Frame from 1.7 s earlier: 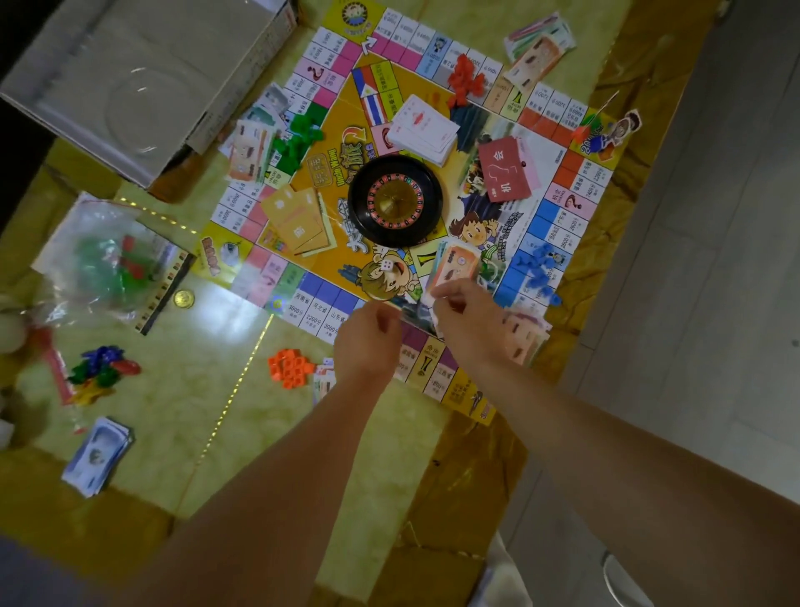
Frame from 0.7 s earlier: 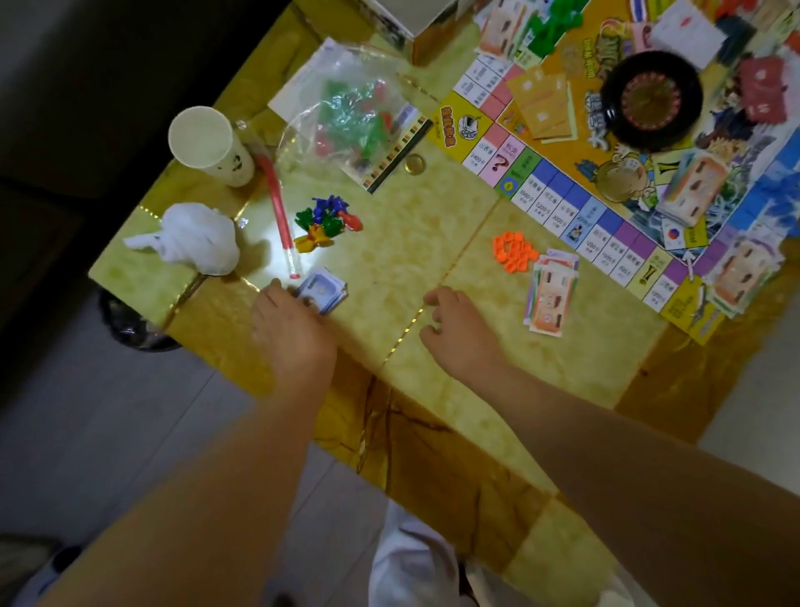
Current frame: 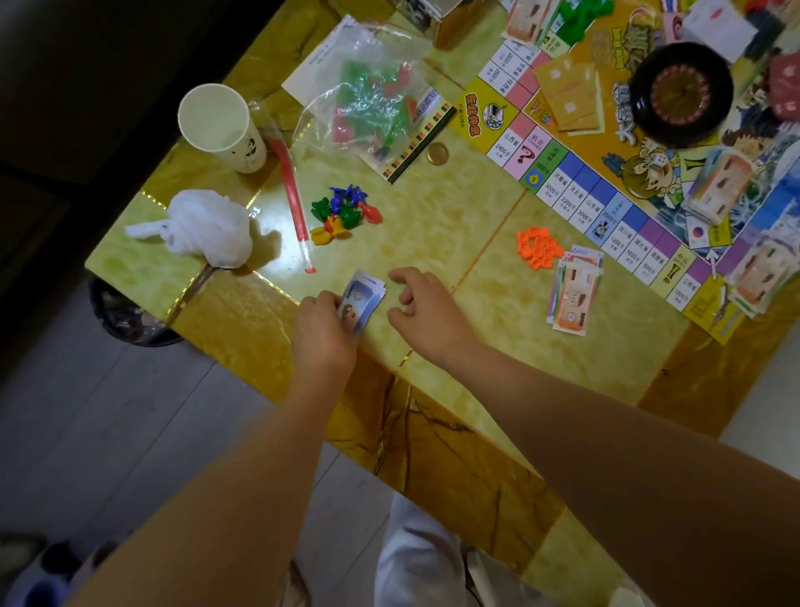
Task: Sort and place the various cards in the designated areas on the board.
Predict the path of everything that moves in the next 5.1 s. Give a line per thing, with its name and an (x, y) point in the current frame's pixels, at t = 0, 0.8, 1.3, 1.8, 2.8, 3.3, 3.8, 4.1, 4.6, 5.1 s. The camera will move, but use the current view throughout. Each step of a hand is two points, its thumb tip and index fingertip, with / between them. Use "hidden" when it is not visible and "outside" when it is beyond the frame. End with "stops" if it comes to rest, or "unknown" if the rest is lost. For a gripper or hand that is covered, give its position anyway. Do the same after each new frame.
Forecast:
stack of blue play money: (360, 303) (514, 293) (521, 277) (640, 271) (797, 194) (797, 86) outside outside outside outside
blue play banknote: hidden hidden hidden (668, 286) (774, 278) stops
left hand: (350, 310)/(339, 309) (528, 305)/(527, 308) (528, 285)/(546, 286) (672, 286)/(666, 292) outside outside outside outside outside outside
right hand: (392, 307)/(389, 272) (531, 298)/(548, 308) (582, 282)/(591, 284) (688, 268)/(690, 280) outside outside outside outside outside (732, 5)/(718, 18)

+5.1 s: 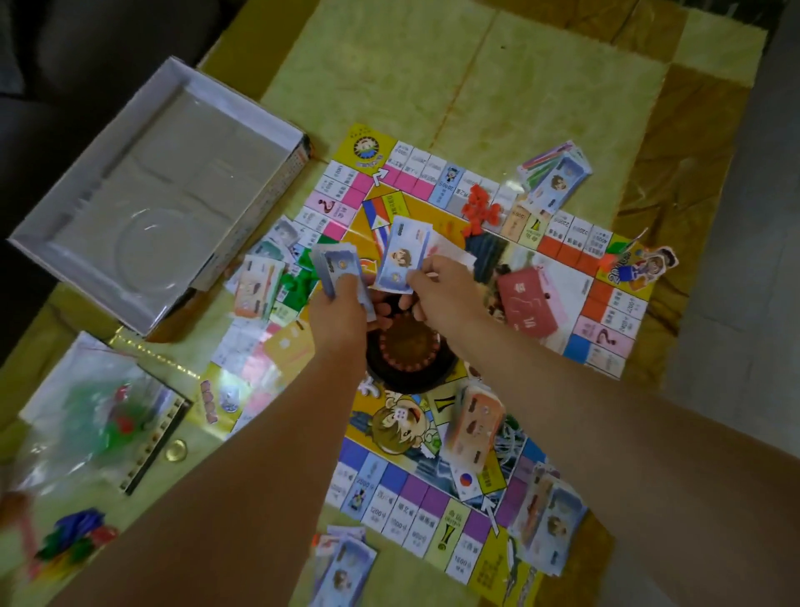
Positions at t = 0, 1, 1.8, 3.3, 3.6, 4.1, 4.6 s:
stack of blue play money: (341, 274) (272, 384) (400, 461) outside outside outside (457, 598)
blue play banknote: (402, 255) (270, 278) stops
left hand: (353, 277)/(371, 281) (278, 392)/(286, 396) (391, 470)/(404, 470) (408, 600)/(413, 586) outside/(411, 574) outside/(435, 588) (426, 599)/(420, 555)
right hand: (411, 272)/(407, 280) (283, 383)/(300, 391) (431, 458)/(427, 464) outside outside outside (475, 606)/outside

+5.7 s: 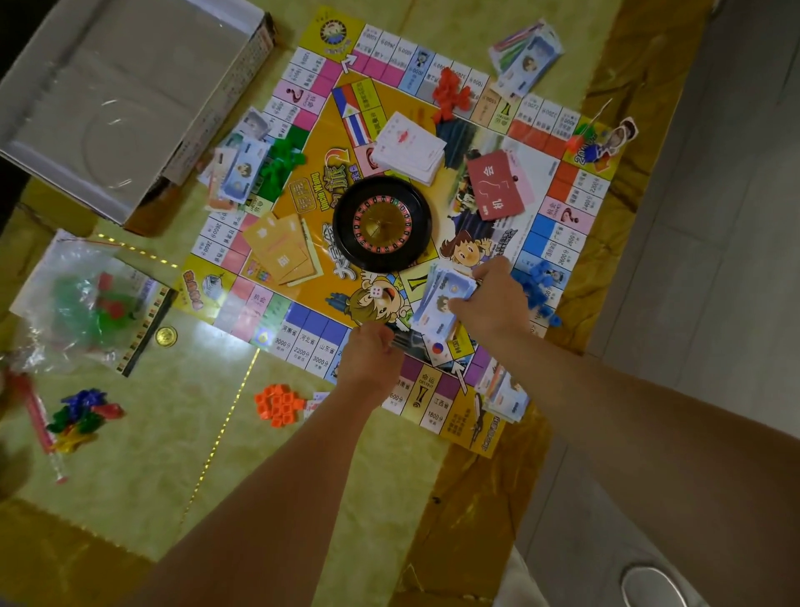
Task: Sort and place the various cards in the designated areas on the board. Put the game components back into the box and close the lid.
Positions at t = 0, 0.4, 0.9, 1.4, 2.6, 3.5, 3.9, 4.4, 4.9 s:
clear zip bag: (81, 313) (81, 313) (81, 313) (81, 313) (63, 304) (206, 402) (183, 392) (194, 424) (194, 424)
left hand: (384, 351)/(379, 352) (384, 344)/(390, 353) (281, 404)/(294, 394) (224, 496)/(223, 472) (41, 355)/(43, 319) (74, 400)/(81, 388) (72, 452)/(71, 400) (77, 449)/(66, 398) (31, 314)/(48, 299)
right hand: (449, 301)/(476, 275) (445, 310)/(435, 293) (333, 413)/(329, 418) (260, 526)/(283, 488) (121, 400)/(122, 385) (215, 421)/(232, 408) (194, 429)/(215, 372) (171, 445)/(194, 412) (124, 321)/(127, 323)

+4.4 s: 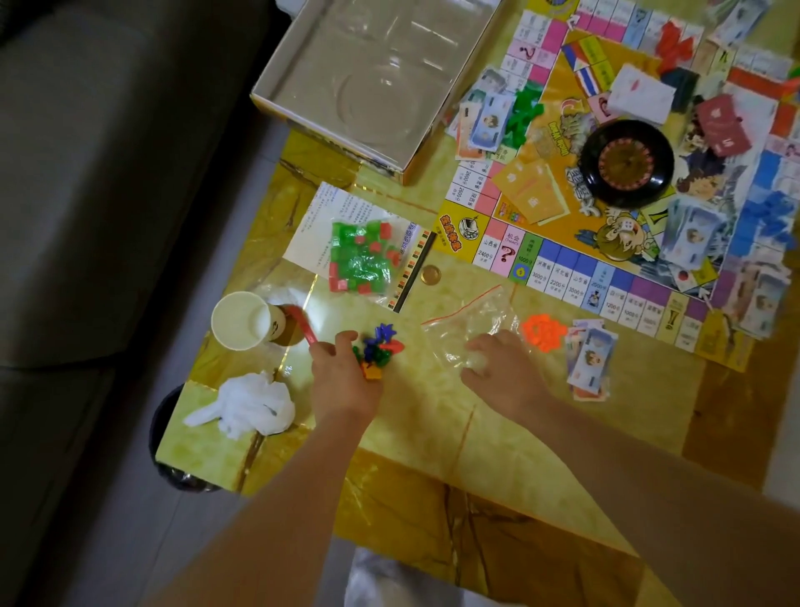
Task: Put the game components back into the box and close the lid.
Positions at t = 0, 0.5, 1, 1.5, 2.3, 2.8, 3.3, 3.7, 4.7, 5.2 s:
open game box with plastic tray: (375, 69) (375, 69) (383, 42) (379, 39) (478, 98) (621, 413) (556, 572) (553, 549) stops
left hand: (375, 376)/(353, 332) (345, 250)/(344, 240) (335, 161)/(338, 168) (353, 146)/(358, 158) (399, 224)/(398, 220) (458, 450)/(463, 444) (423, 564)/(442, 570) (430, 520)/(435, 508) (349, 278)/(323, 264) (386, 271)/(357, 262)
right hand: (460, 369)/(463, 344) (436, 252)/(430, 255) (409, 154)/(408, 168) (424, 165)/(421, 161) (528, 213)/(521, 219) (756, 507)/(733, 509) outside outside (435, 346)/(432, 323) (441, 307)/(444, 294)

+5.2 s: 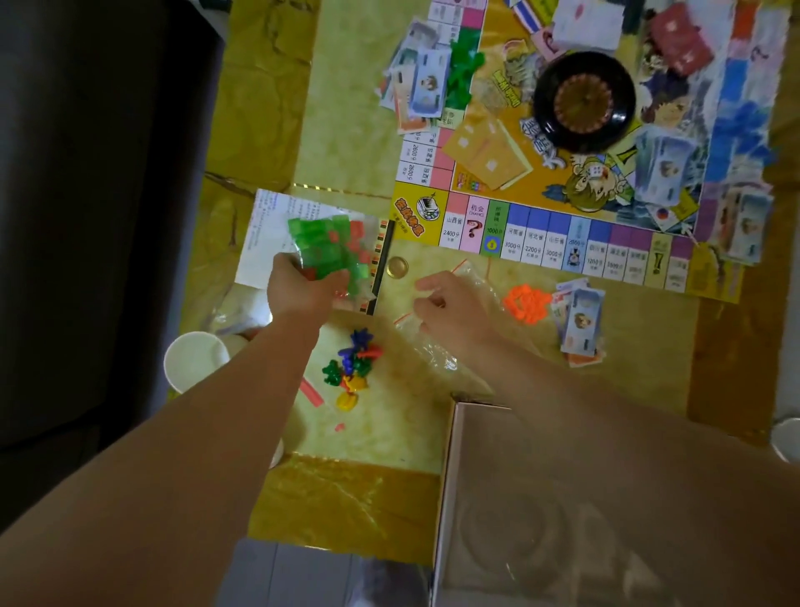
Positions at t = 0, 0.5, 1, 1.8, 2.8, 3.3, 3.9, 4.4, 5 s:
clear zip bag: (456, 328) (456, 328) (456, 328) (456, 328) (456, 328) (456, 328) (456, 328) (430, 354) (421, 329)
packet of green and red houses: (331, 254) (451, 370) (624, 522) (643, 483) (627, 458) (651, 469) stops
left hand: (347, 273)/(314, 270) (447, 399)/(444, 364) (511, 511)/(500, 480) (536, 468)/(532, 421) (530, 464)/(532, 436) (354, 417)/(327, 378) (367, 378)/(352, 311) (407, 325)/(408, 343) (365, 305)/(365, 311)
right hand: (413, 300)/(415, 285) (448, 362)/(440, 345) (609, 522)/(620, 504) (690, 495)/(708, 506) (622, 463)/(630, 472) (443, 368)/(437, 344) (428, 329)/(419, 290) (426, 362)/(411, 346) (446, 316)/(432, 281)

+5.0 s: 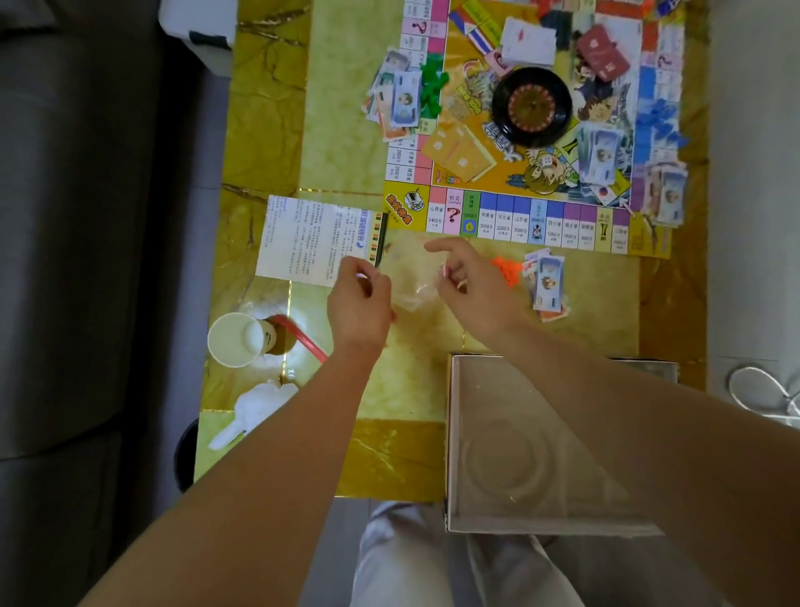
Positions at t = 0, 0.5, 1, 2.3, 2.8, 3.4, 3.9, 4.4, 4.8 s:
clear zip bag: (419, 294) (334, 267) (344, 270) (425, 359) (343, 302) (321, 245) (303, 261) (303, 272) (309, 270)
gold coin: (393, 251) (393, 251) (400, 246) (506, 442) (508, 450) (508, 450) hidden hidden hidden
bunch of colorful pawns: (368, 331) (368, 331) (368, 331) (368, 331) (368, 331) (368, 331) (363, 328) (389, 314) (379, 296)
left hand: (374, 273)/(376, 278) (305, 276)/(313, 280) (306, 275)/(312, 285) (396, 379)/(395, 375) (337, 336)/(338, 332) (334, 263)/(279, 219) (322, 288)/(317, 281) (343, 291)/(325, 293) (349, 288)/(334, 289)
right hand: (439, 277)/(425, 250) (413, 255)/(401, 244) (403, 250)/(400, 238) (517, 451)/(516, 459) (449, 367)/(441, 354) (384, 265)/(372, 258) (357, 354)/(367, 295) (391, 319)/(385, 307) (376, 288)/(369, 282)

